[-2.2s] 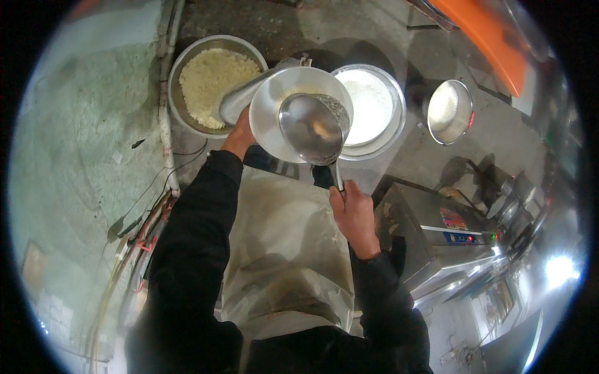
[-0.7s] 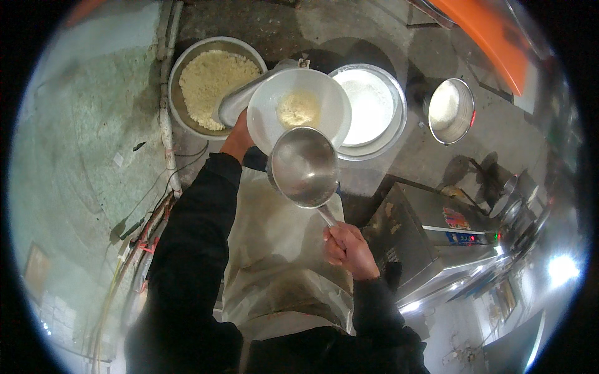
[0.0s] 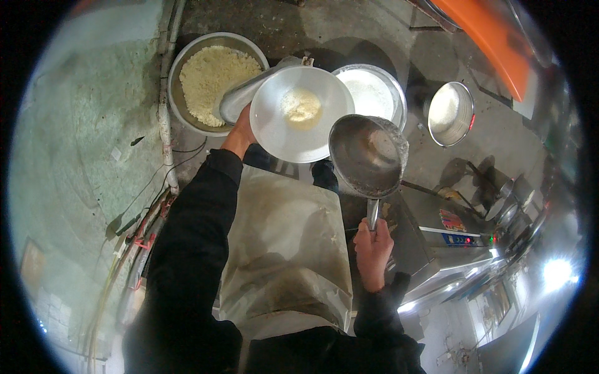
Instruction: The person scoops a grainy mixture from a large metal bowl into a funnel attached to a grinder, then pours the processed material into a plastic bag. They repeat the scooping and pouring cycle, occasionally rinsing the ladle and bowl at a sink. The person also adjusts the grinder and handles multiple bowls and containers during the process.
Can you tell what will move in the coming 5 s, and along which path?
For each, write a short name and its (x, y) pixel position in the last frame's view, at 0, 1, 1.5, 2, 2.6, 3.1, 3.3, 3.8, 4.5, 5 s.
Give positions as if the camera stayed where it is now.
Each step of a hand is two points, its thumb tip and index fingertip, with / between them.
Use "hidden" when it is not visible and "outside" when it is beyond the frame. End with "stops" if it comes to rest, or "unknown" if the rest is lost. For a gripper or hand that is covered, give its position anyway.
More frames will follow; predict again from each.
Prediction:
steel ladle: (368, 158) (340, 159) (319, 173) (330, 168) (334, 157) (325, 131) (321, 126) (328, 109) (331, 124) (233, 254)
left hand: (262, 101)/(274, 97) (275, 117)/(275, 100) (269, 106)/(276, 98) (273, 109)/(277, 98) (281, 115)/(280, 98) (146, 154)/(155, 146) (52, 275)/(48, 269) unknown
right hand: (363, 225)/(364, 224) (343, 222)/(352, 216) (341, 221)/(349, 217) (346, 217)/(356, 214) (346, 213)/(358, 209) (351, 182)/(356, 177) (351, 167)/(357, 162) (353, 154)/(360, 149) (360, 164)/(361, 167) (289, 266)/(299, 259)

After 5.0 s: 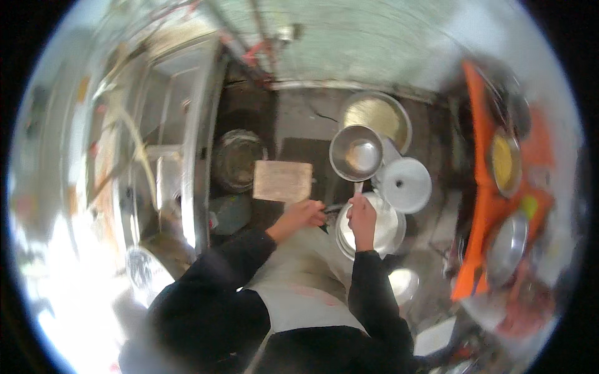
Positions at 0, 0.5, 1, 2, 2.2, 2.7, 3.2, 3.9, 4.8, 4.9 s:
steel ladle: (357, 154) (124, 235) (160, 271) hidden hidden hidden hidden hidden hidden hidden
clear plastic bag: (388, 150) (388, 150) (388, 150) (388, 150) (388, 150) (388, 150) (388, 150) (374, 167) (379, 165) (379, 163)
left hand: (315, 207)/(319, 210) (154, 234)/(157, 226) (162, 275)/(164, 273) (251, 203)/(251, 208) (273, 186)/(267, 177) (341, 130)/(333, 131) (356, 153)/(350, 163) (363, 156)/(371, 163) (348, 150)/(349, 153) (348, 146)/(350, 149)
right hand: (357, 196)/(349, 203) (190, 225)/(198, 222) (304, 226)/(308, 228) (361, 249)/(361, 249) (363, 235)/(363, 235) (404, 152)/(402, 155) (403, 158)/(403, 163) (391, 173)/(391, 181) (397, 161)/(399, 166) (399, 162)/(401, 167)

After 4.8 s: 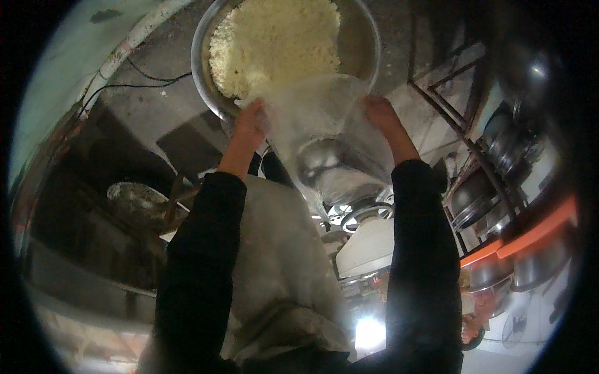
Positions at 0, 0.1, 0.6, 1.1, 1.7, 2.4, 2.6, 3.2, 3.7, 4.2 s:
clear plastic bag: (324, 133) (323, 132) (322, 130) (321, 136) (345, 135) (337, 141) (329, 143) (346, 147) (346, 153) (345, 154)
left hand: (255, 104)/(260, 102) (250, 103)/(256, 101) (245, 102)/(254, 99) (276, 133)/(282, 134) (311, 135)/(323, 141) (296, 123)/(305, 125) (268, 126)/(275, 126) (316, 141)/(324, 148) (326, 154)/(333, 162) (314, 151)/(323, 160)
right hand: (359, 100)/(364, 101) (364, 98)/(367, 100) (368, 102)/(364, 100) (367, 152)/(378, 152) (361, 184)/(371, 186) stops

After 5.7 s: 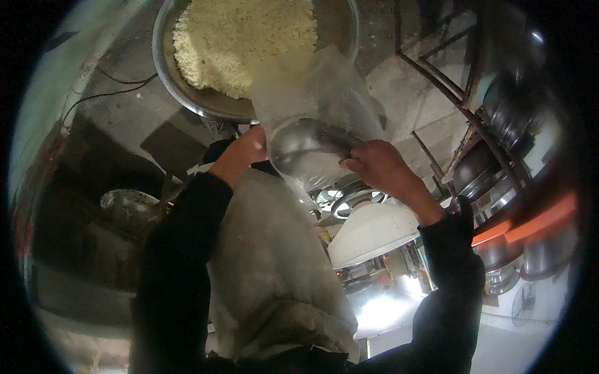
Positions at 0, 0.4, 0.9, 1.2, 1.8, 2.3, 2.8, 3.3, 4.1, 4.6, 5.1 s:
clear plastic bag: (315, 120) (324, 121) (324, 123) (317, 121) (315, 120) (300, 124) (297, 120) (297, 115) (302, 119) (295, 117) (296, 118)
right hand: (344, 164)/(359, 165) (346, 165)/(359, 166) (346, 166)/(359, 168) (345, 166)/(360, 166) (344, 166)/(359, 166) (364, 91)/(371, 91) (355, 86)/(352, 85) (355, 81)/(352, 80) (349, 70)/(348, 70) (361, 54)/(350, 61) (355, 59)/(351, 64)

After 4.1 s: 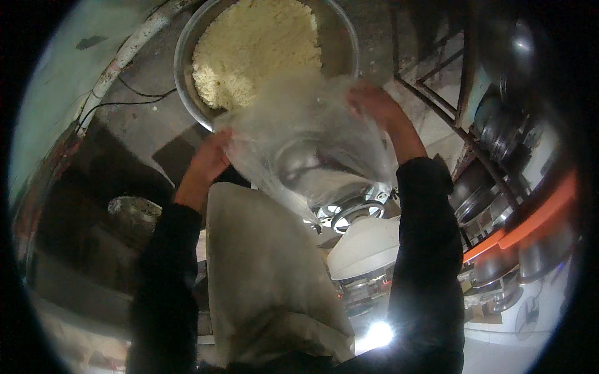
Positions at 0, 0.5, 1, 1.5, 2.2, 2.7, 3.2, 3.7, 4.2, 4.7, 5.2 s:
large metal bowl of yellow pulp: (266, 56) (266, 56) (266, 56) (266, 56) (266, 56) (266, 56) (219, 78) (173, 101) (188, 88) (184, 105) (195, 108)
clear plastic bag: (305, 138) (299, 137) (300, 137) (304, 121) (323, 174) (295, 156) stops
left hand: (225, 130)/(234, 127) (213, 125)/(225, 123) (223, 131)/(230, 130) (198, 140)/(203, 130) (227, 192)/(234, 188) (195, 107)/(189, 103) (167, 138)/(165, 132) (142, 180)/(140, 174) (146, 185)/(142, 183) (158, 167)/(141, 177) (143, 151)/(122, 160)
right hand: (348, 95)/(348, 94) (359, 80)/(350, 86) (354, 84)/(350, 89) (366, 63)/(357, 56) (407, 141)/(401, 139) (358, 47)/(369, 34) (323, 59)/(323, 37) (266, 54)/(270, 42) (265, 55)/(266, 47) (281, 89)/(284, 77) (290, 103)/(297, 87)

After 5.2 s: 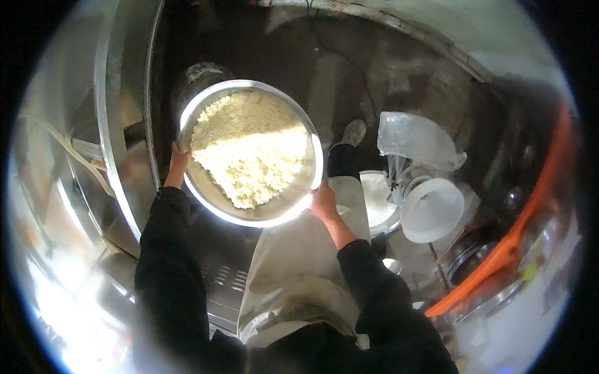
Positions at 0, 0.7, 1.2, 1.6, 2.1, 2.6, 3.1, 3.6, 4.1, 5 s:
large metal bowl of yellow pulp: (251, 153) (262, 176) stops
left hand: (190, 149)/(170, 140) (254, 187)/(254, 184) (298, 199)/(300, 194) (293, 190)/(294, 183) (286, 188)/(280, 184) (317, 203)/(311, 201) (335, 201)/(340, 199) (342, 211)/(351, 197) (398, 201)/(416, 195) (397, 199)/(412, 197)
right hand: (309, 192)/(319, 184) (310, 206)/(312, 202) (326, 282)/(324, 283) (321, 273)/(318, 272) (320, 277)/(315, 276) (324, 273)/(320, 273) (323, 275)/(319, 273) (324, 283)/(321, 281) (331, 246)/(329, 244) (331, 237)/(338, 233)

